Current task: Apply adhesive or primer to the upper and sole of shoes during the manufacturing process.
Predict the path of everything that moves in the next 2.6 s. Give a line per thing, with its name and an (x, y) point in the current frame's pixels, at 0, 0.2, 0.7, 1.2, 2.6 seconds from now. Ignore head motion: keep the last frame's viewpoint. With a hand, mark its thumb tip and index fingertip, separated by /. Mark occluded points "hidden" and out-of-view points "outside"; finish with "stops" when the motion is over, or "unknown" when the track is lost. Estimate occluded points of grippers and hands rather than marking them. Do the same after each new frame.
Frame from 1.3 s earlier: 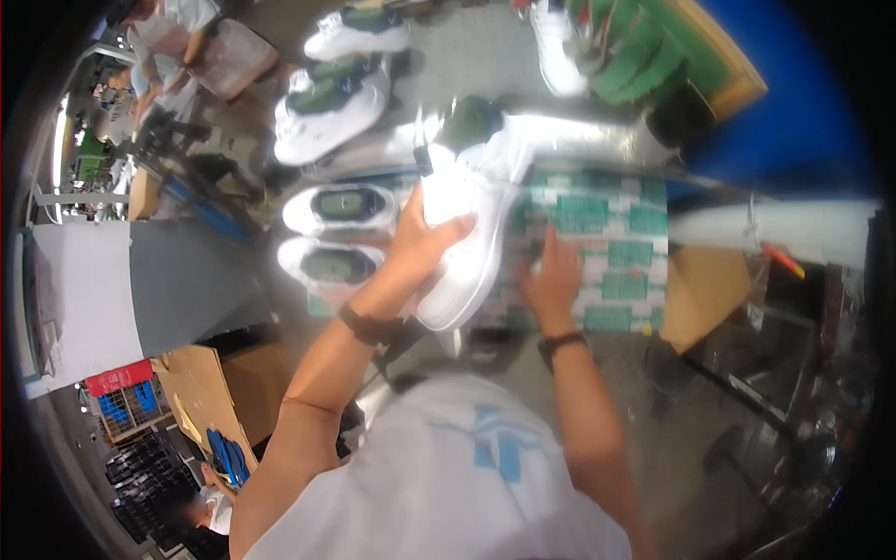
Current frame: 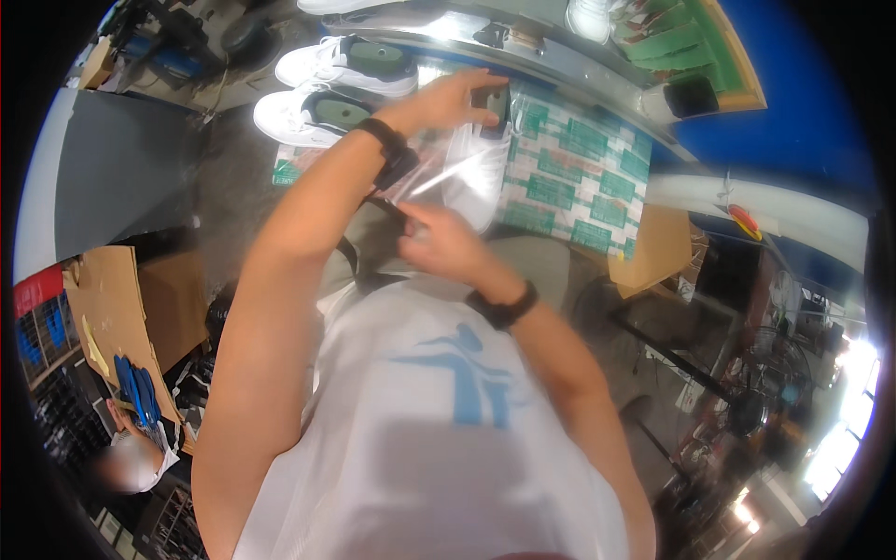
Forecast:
small metal lace hook tool: (396, 213) (508, 177) (556, 289) (480, 197) (497, 203)
left hand: (493, 123)/(506, 80) (501, 130)/(505, 81) (505, 131)/(510, 81) (504, 136)/(511, 81) (509, 142)/(509, 84)
right hand: (410, 240)/(407, 202) (483, 198)/(497, 157) (540, 287)/(556, 238) (465, 202)/(482, 157) (489, 208)/(507, 160)

